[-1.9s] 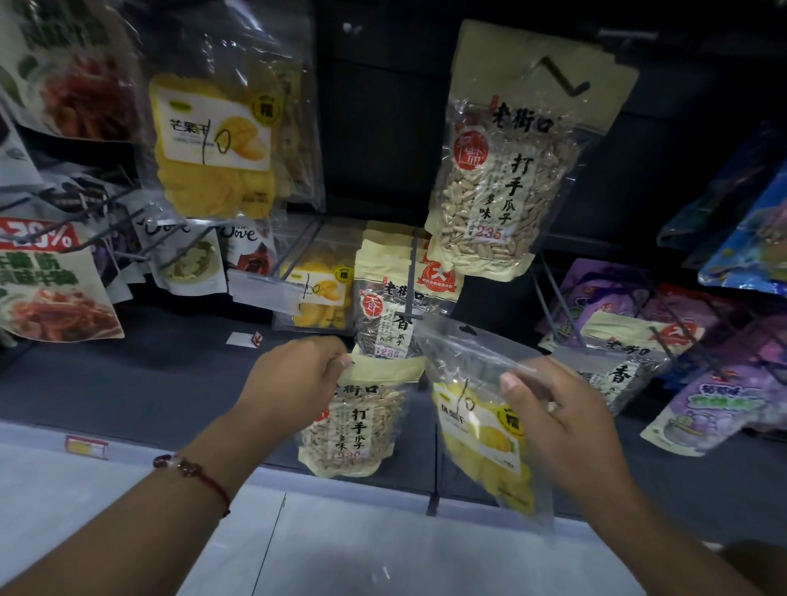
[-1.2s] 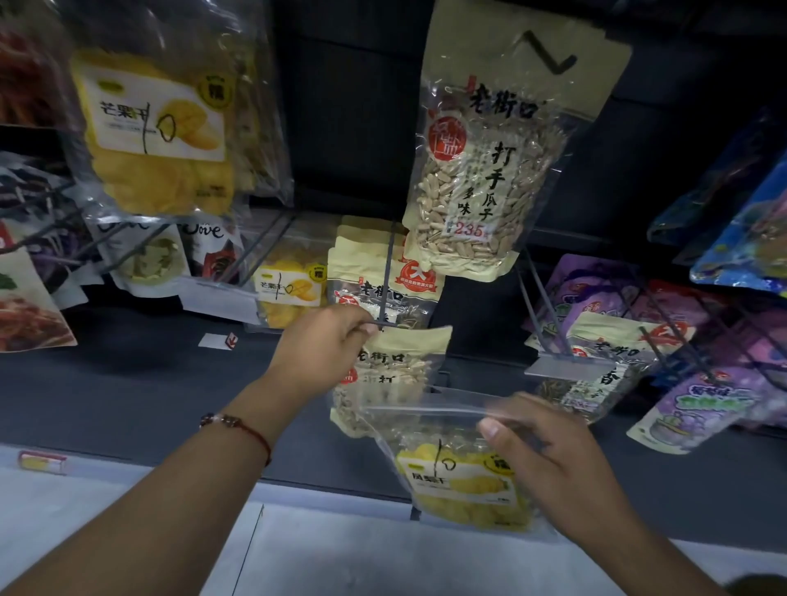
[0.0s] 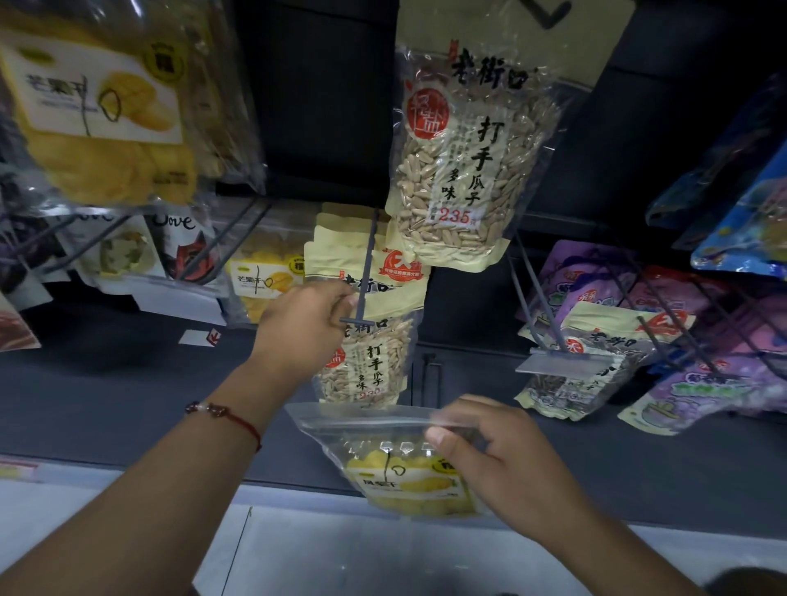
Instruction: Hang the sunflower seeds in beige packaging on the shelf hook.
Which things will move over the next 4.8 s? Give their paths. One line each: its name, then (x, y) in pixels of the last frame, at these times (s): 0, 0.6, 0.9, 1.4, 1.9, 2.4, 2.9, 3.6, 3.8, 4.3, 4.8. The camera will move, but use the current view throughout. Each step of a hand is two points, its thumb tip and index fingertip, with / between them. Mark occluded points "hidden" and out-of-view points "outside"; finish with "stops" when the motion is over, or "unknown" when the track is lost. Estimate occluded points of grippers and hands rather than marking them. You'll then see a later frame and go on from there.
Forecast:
clear bag of yellow dried pineapple: (396, 465) (383, 455) (358, 445) (224, 426) (237, 349) (245, 354) (250, 331) (248, 330) (259, 331) stops
left hand: (339, 299)/(351, 290) (308, 334)/(317, 305) (264, 418)/(278, 410) (110, 368)/(126, 380) (141, 294)/(152, 292) (146, 279)/(162, 282) (160, 260)/(175, 263) (130, 300)/(135, 238) (115, 311)/(88, 220) (198, 395)/(183, 290) (445, 500)/(476, 407)
right hand: (432, 427)/(432, 446) (406, 422)/(397, 432) (357, 422)/(348, 421) (201, 374)/(202, 394) (233, 303)/(222, 326) (235, 278)/(238, 306) (260, 270)/(261, 286) (249, 282)/(246, 229) (230, 290)/(224, 219) (342, 380)/(324, 293) (581, 488)/(571, 398)

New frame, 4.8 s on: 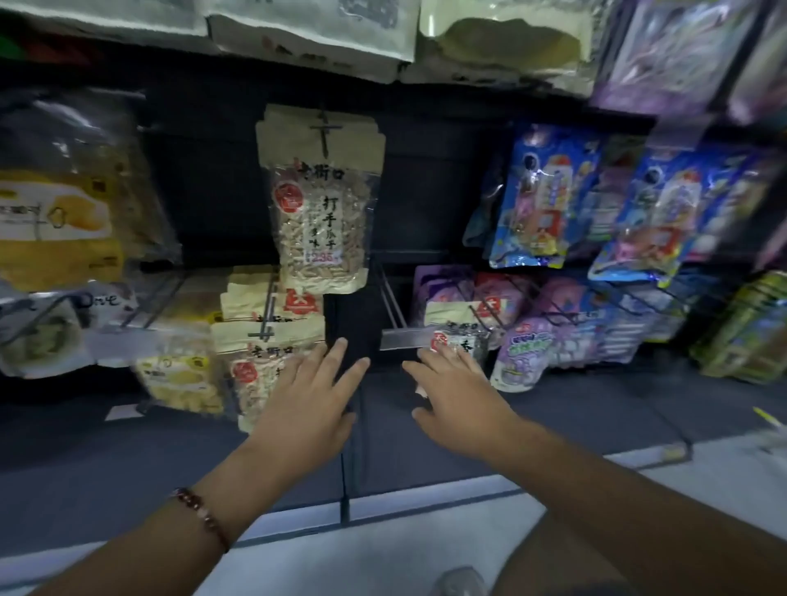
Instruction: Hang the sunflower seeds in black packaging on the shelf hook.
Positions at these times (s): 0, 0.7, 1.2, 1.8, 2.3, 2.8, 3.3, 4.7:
bag of black sunflower seeds: (455, 334) (455, 334) (473, 347) (466, 357) (472, 377) (491, 409) (484, 422) (329, 261)
left hand: (338, 436)/(349, 370) (449, 394)/(457, 349) (473, 329)/(468, 292) (456, 330)/(459, 314) (457, 338)/(467, 327) (470, 364)/(482, 356) (479, 362)/(486, 362) (281, 145)/(282, 153)
right hand: (413, 398)/(402, 349) (500, 380)/(505, 351) (508, 328)/(506, 290) (495, 310)/(490, 310) (504, 323)/(501, 322) (527, 352)/(525, 357) (540, 366)/(535, 368) (356, 147)/(369, 165)

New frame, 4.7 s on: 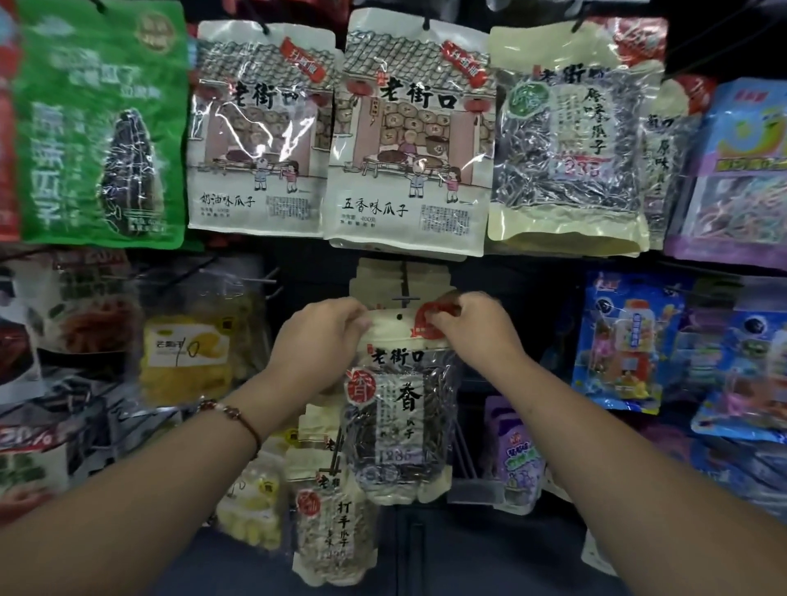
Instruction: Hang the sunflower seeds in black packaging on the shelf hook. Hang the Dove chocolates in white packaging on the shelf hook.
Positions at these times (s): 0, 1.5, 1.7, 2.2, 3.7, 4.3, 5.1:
bag of black sunflower seeds: (398, 406) (393, 381) (395, 379) (395, 379) hidden hidden hidden
white Dove pouch with red-brown picture: (10, 344) (10, 344) (10, 344) (10, 344) (10, 344) outside outside
left hand: (367, 313)/(367, 316) (328, 404)/(318, 352) (274, 442)/(265, 379) outside outside outside outside
right hand: (428, 310)/(439, 322) (400, 385)/(414, 326) (353, 437)/(358, 365) outside/(91, 493) outside outside outside

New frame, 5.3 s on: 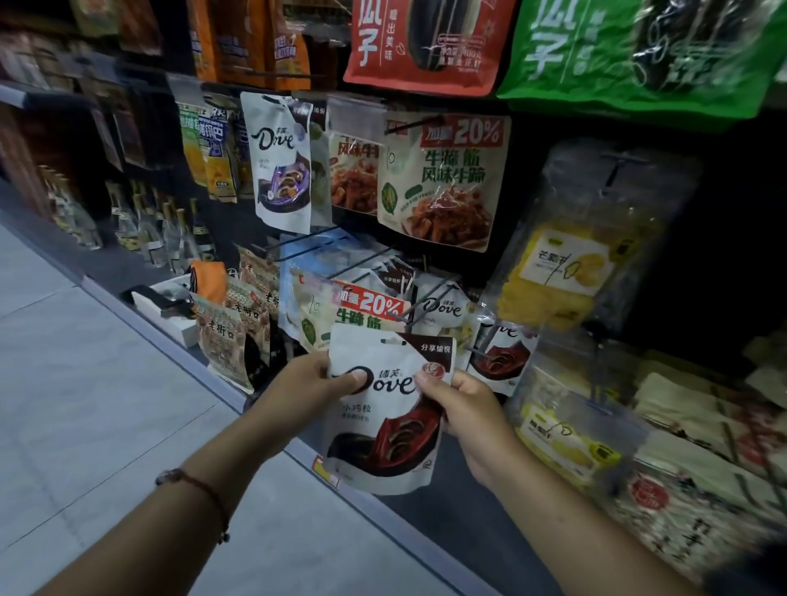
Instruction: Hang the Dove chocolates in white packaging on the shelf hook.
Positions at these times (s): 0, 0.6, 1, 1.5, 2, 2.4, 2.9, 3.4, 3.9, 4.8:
white Dove pouch with red-brown picture: (387, 409) (398, 390) (400, 378) (414, 357) (392, 343) stops
white Dove pouch with purple picture: (279, 162) (279, 162) (279, 162) (279, 162) (279, 162) (279, 162) (279, 162) (279, 162) (278, 153) (162, 154)
left hand: (367, 371)/(365, 380) (381, 342)/(379, 350) (382, 329)/(381, 339) (396, 351)/(367, 322) (314, 346)/(297, 299) (216, 163)/(210, 129) outside outside (224, 78)/(260, 79) (141, 87)/(150, 97)
right hand: (414, 375)/(409, 378) (417, 352)/(417, 358) (421, 338)/(423, 348) (418, 371)/(434, 349) (346, 349)/(358, 292) (249, 150)/(274, 104) outside outside (286, 85)/(286, 100) (171, 60)/(184, 82)

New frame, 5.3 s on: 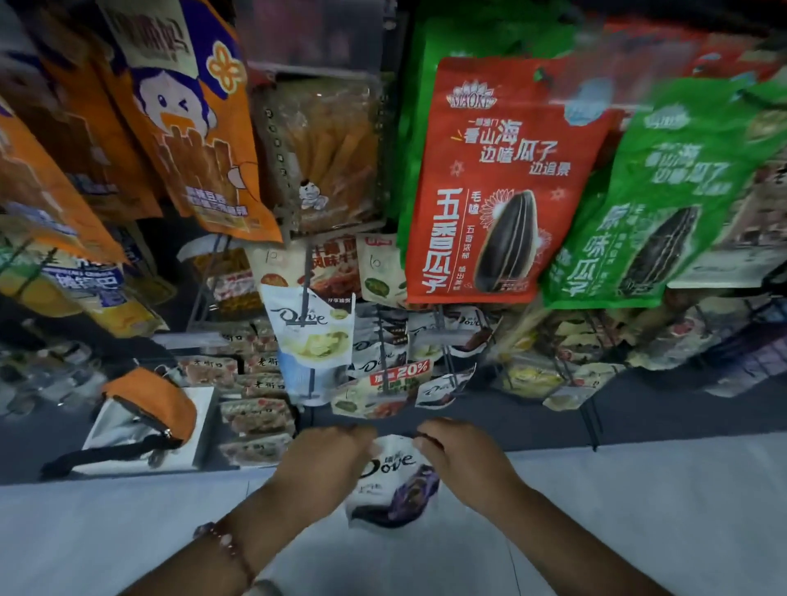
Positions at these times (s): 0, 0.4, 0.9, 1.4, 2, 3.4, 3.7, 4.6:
white Dove pouch with purple picture: (393, 482) (434, 434) (483, 434) (496, 412) (494, 399) (465, 427) stops
beef tendon snack pouch with red 20% banner: (384, 390) (384, 390) (384, 390) (384, 390) (384, 390) (384, 390) (384, 390) (365, 422)
left hand: (368, 449)/(363, 451) (429, 427)/(416, 430) (486, 414)/(478, 419) (494, 384)/(490, 393) (480, 413)/(478, 377) (352, 405)/(348, 380) (354, 399)/(349, 371) (347, 418)/(351, 413)
right hand: (414, 431)/(426, 442) (454, 424)/(448, 426) (506, 416)/(504, 423) (514, 384)/(514, 388) (511, 391)/(521, 375) (383, 415)/(379, 380) (377, 412)/(378, 383) (383, 416)/(379, 384)

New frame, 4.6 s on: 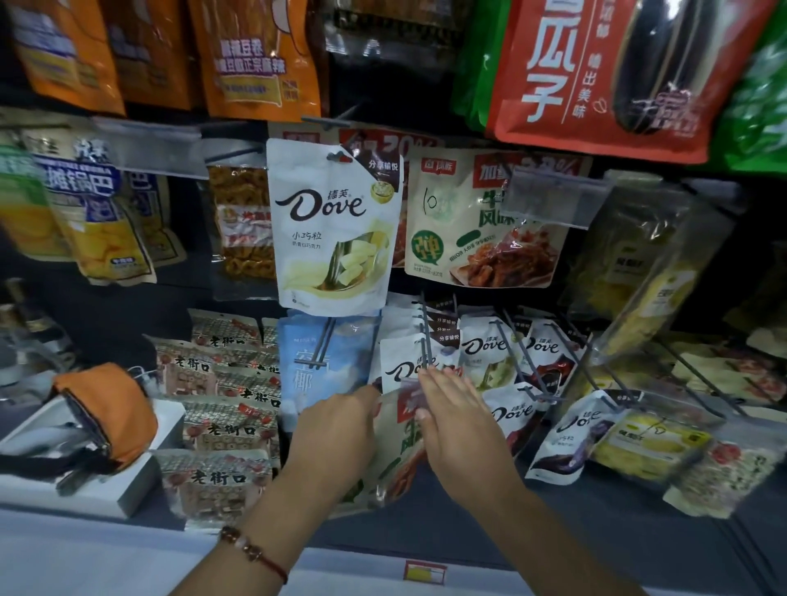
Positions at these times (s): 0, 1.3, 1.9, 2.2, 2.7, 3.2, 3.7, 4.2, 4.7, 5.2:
white Dove pouch with pale yellow picture: (334, 227) (345, 234) (359, 237) (342, 293) (397, 352) (445, 466) (427, 446) (425, 413) (433, 400) (421, 405)
beef tendon snack pouch with red 20% banner: (387, 449) (308, 373) (318, 388) (317, 422) (326, 508) (367, 539) (379, 486) (388, 472) (394, 453) (377, 450)
left hand: (362, 409)/(370, 406) (218, 292)/(223, 311) (233, 305)/(236, 321) (246, 309)/(241, 346) (336, 366)/(322, 351) (388, 408)/(382, 411) (392, 414)/(375, 428) (391, 383)/(379, 393) (392, 372)/(383, 384) (388, 377)/(369, 371)
right hand: (425, 403)/(419, 361) (357, 147)/(368, 113) (355, 159)/(355, 181) (354, 229)/(351, 250) (439, 339)/(424, 348) (459, 412)/(449, 419) (451, 414)/(446, 425) (459, 389)/(449, 381) (452, 370)/(452, 374) (462, 391)/(451, 367)

